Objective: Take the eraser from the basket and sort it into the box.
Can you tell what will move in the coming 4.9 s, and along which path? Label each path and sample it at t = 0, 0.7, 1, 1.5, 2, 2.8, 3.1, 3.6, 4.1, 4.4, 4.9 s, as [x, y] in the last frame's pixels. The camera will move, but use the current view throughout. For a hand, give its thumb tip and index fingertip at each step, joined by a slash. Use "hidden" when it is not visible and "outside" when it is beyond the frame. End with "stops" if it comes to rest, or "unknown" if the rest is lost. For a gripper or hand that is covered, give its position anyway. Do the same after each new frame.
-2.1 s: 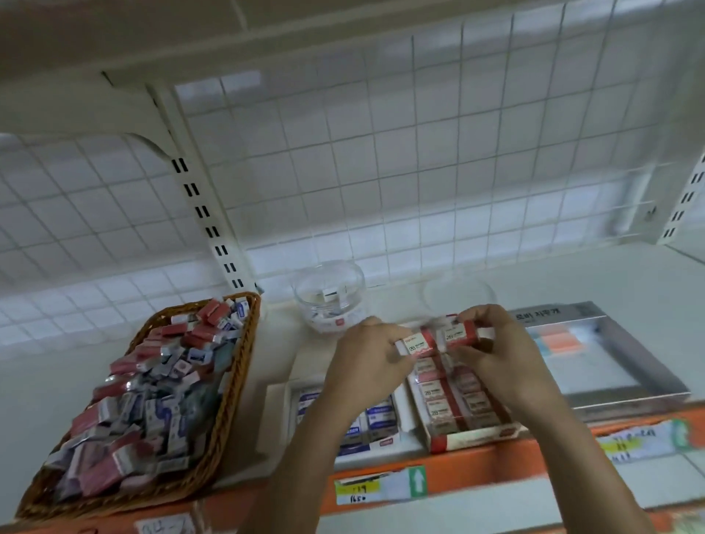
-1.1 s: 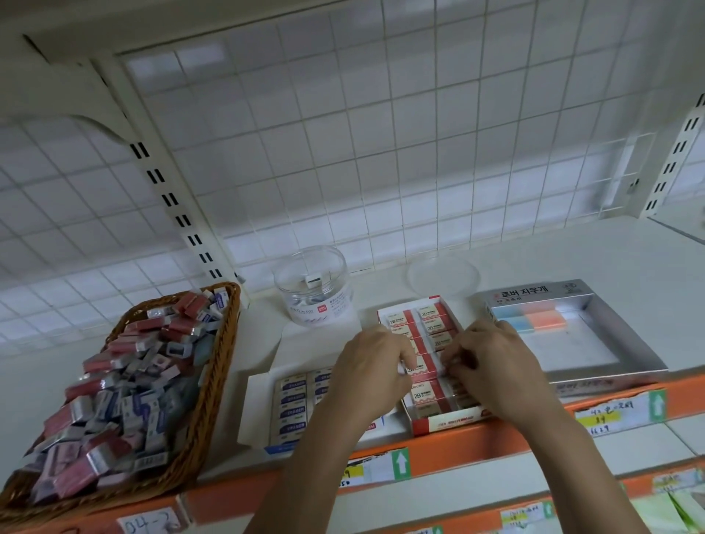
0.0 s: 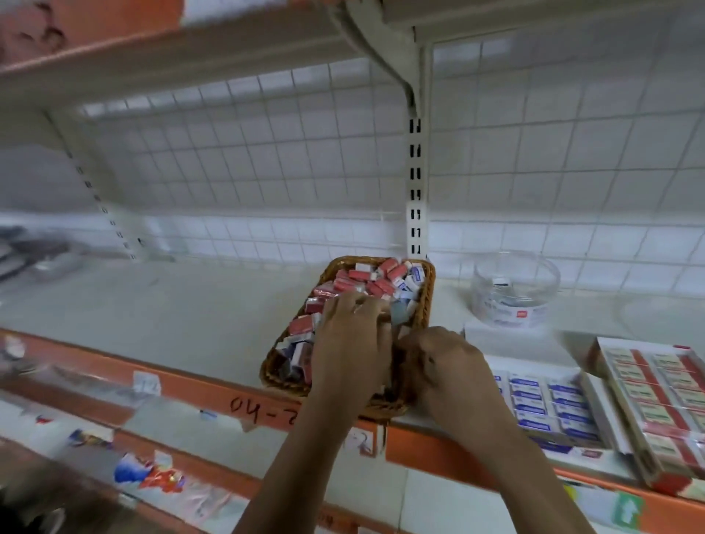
red and cream eraser: hidden hidden [333, 371] [338, 372] [355, 348] [567, 338] [619, 350] [691, 360] outside outside outside
small white eraser: hidden hidden hidden [307, 346] [327, 323] [495, 275] [517, 276] hidden hidden hidden hidden
left hand: [384, 311]/[383, 293] [352, 333]/[347, 336] [306, 326]/[309, 315] [313, 336]/[304, 318] [333, 315]/[328, 305] [518, 268]/[510, 253] [529, 278]/[521, 268] [686, 357]/[687, 347] outside outside outside
right hand: [415, 362]/[400, 351] [349, 344]/[333, 314] [347, 340]/[324, 318] [328, 370]/[333, 343] [349, 348]/[343, 335] [563, 342]/[571, 318] [618, 364]/[625, 331] [702, 369]/outside outside/[704, 368] outside outside

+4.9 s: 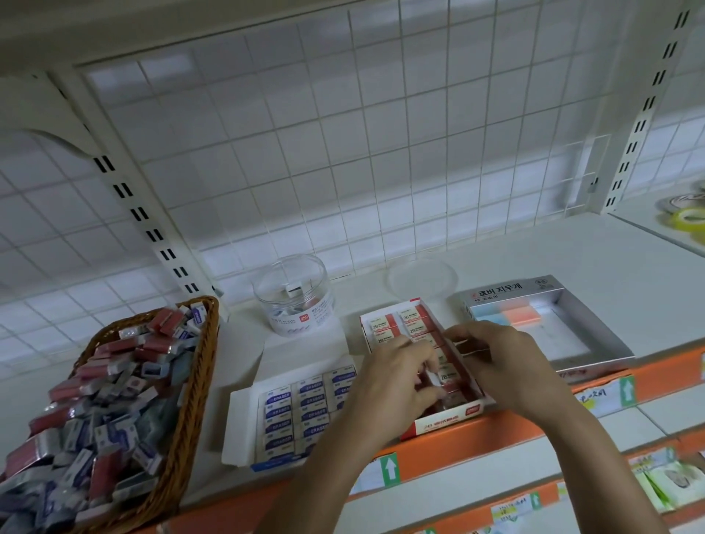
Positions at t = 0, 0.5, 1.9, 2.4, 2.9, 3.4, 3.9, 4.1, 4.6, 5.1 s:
red and cream eraser: hidden hidden [87, 456] [105, 422] [220, 377] [266, 380] [282, 384] [282, 386] [292, 377] [300, 366]
blue and white eraser: hidden hidden hidden [183, 391] [310, 350] [334, 376] [339, 377] stops
left hand: [453, 385]/[442, 365] [431, 359]/[433, 351] [107, 437]/[106, 449] [110, 409]/[102, 417] [240, 382]/[235, 355] [273, 387]/[273, 357] [290, 390]/[290, 363] [292, 391]/[291, 364] [300, 383]/[301, 357] [313, 371]/[310, 348]
right hand: [463, 353]/[437, 334] [456, 352]/[434, 331] [145, 450]/[138, 436] [158, 407]/[143, 381] [302, 361]/[289, 338] [336, 379]/[326, 371] [345, 376]/[338, 360] [346, 366]/[339, 353] [348, 354]/[339, 350] [346, 351]/[336, 352]

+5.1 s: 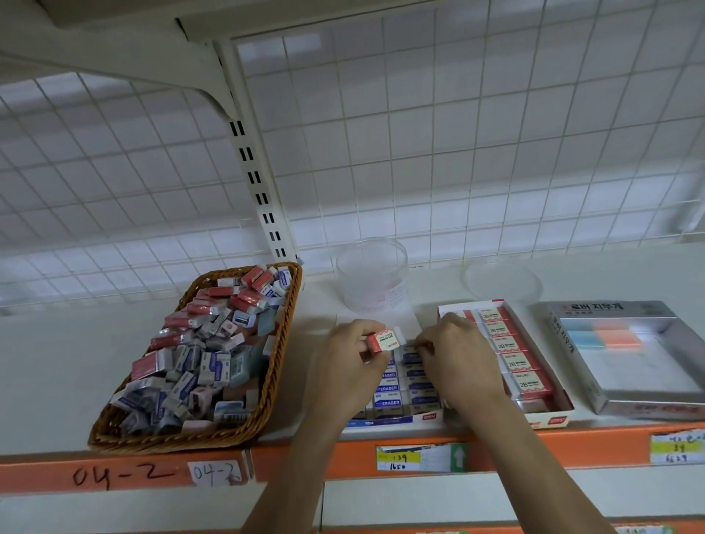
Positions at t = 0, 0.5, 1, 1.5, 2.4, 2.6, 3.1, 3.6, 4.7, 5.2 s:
red and cream eraser: [384, 340] [467, 323] [494, 389] [486, 392] [488, 387] stops
red and cream eraser: hidden hidden hidden hidden hidden hidden hidden [189, 358] [208, 351] [297, 333]
blue and white eraser: hidden hidden hidden hidden hidden hidden hidden [210, 343] [229, 342] [328, 349]
left hand: [391, 348]/[391, 326] [456, 341]/[466, 326] [417, 339]/[426, 322] [412, 352]/[419, 334] [310, 333]/[311, 330] [247, 329]/[249, 321] [183, 356]/[162, 324] [165, 342]/[179, 338] [213, 365]/[200, 336] [294, 347]/[295, 320]
right hand: [425, 336]/[413, 336] [467, 326]/[461, 309] [497, 393]/[485, 369] [482, 389]/[476, 379] [331, 358]/[316, 344] [268, 354]/[256, 340] [203, 373]/[204, 346] [209, 365]/[189, 325] [224, 355]/[212, 320] [294, 352]/[315, 325]

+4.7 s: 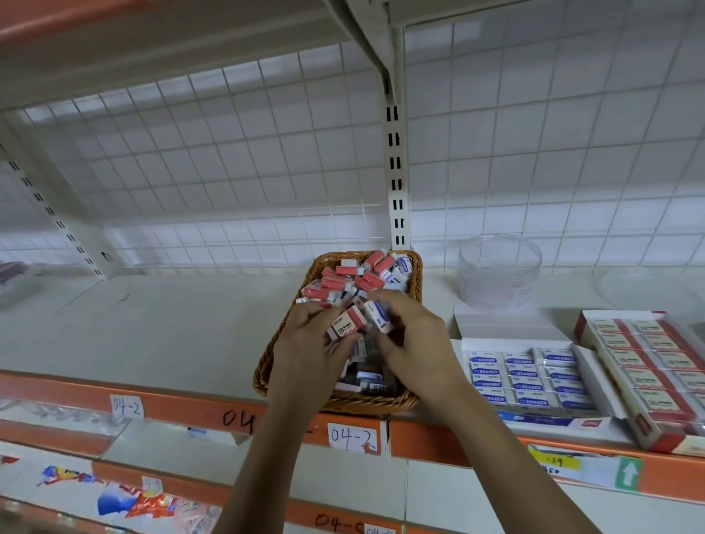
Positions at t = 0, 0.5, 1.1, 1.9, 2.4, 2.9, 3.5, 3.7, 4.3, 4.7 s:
red and cream eraser: [348, 322] [449, 315] [521, 340] [537, 337] [604, 336] outside outside outside [696, 420] [688, 423]
blue and white eraser: [378, 315] [487, 334] [589, 328] [568, 365] hidden hidden hidden hidden hidden hidden
left hand: [354, 335]/[340, 307] [441, 329]/[442, 302] [518, 346]/[512, 324] [533, 349]/[524, 324] [593, 347]/[587, 318] [650, 374]/[663, 355] [657, 384]/[656, 371] [653, 384]/[654, 375] [562, 331]/[561, 313] [421, 309]/[420, 287]
right hand: [372, 327]/[365, 292] [449, 332]/[472, 308] [576, 331]/[576, 318] [565, 356]/[551, 345] [621, 356]/[610, 311] outside [692, 420]/[678, 414] [672, 415]/[671, 409] [572, 351]/[559, 340] [438, 336]/[427, 313]

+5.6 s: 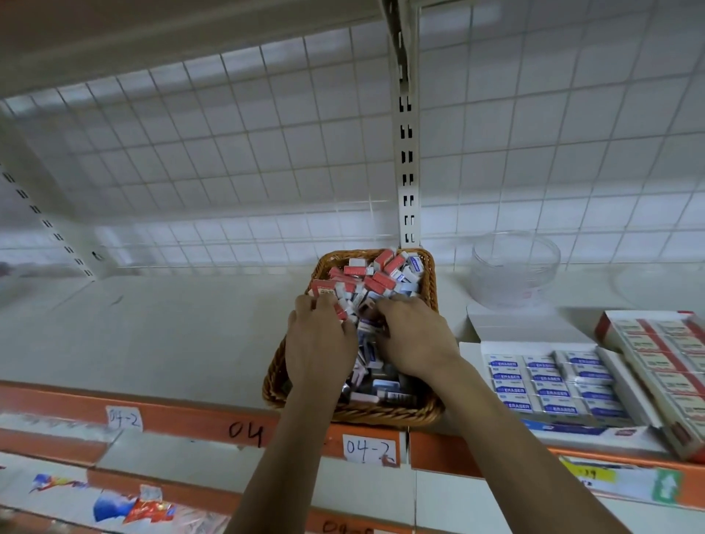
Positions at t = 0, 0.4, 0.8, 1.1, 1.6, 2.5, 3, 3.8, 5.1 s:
red and cream eraser: [339, 313] [357, 316] [352, 302] [352, 302] [431, 297] [573, 334] [582, 331] outside outside
blue and white eraser: hidden hidden [375, 303] [382, 303] [467, 309] [614, 377] [606, 383] hidden hidden
left hand: [345, 310]/[331, 291] [359, 317]/[353, 294] [328, 284]/[339, 286] [334, 284]/[342, 288] [438, 287]/[442, 280] [572, 345]/[549, 301] [574, 338]/[557, 309] outside outside
right hand: [381, 326]/[373, 310] [380, 330]/[374, 311] [389, 311]/[382, 290] [392, 309]/[387, 290] [452, 318]/[458, 287] [594, 372]/[579, 356] [592, 369]/[575, 354] outside/[696, 338] outside

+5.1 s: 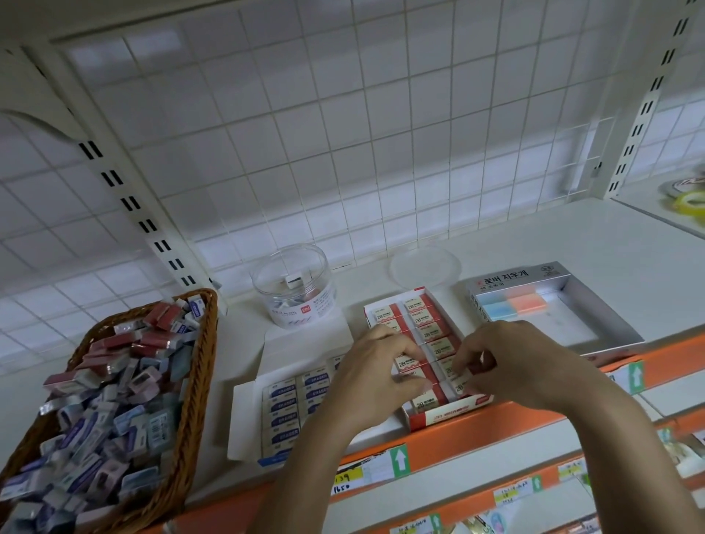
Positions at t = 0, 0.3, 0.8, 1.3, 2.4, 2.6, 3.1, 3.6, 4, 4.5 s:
red and cream eraser: [463, 384] [464, 387] [454, 390] [445, 393] hidden hidden hidden hidden hidden hidden
light blue eraser: hidden hidden hidden hidden [162, 395] [195, 374] [280, 343] [426, 322] [516, 311] [608, 288]
light blue eraser: hidden hidden hidden hidden hidden hidden [236, 344] [382, 329] [474, 307] [512, 302]
left hand: [435, 376]/[429, 350] [432, 374]/[428, 349] [376, 342]/[380, 332] [199, 361]/[204, 339] [163, 396]/[162, 381] [171, 398]/[169, 393] [225, 331]/[224, 325] [398, 336]/[385, 313] [468, 302]/[475, 322] [531, 302]/[531, 280]
right hand: [461, 375]/[445, 369] [467, 365]/[449, 374] [392, 345]/[380, 338] [212, 390]/[199, 363] [165, 397]/[137, 388] [198, 372]/[188, 368] [277, 349]/[267, 328] [437, 311]/[416, 316] [539, 307]/[511, 300] [600, 298]/[595, 272]

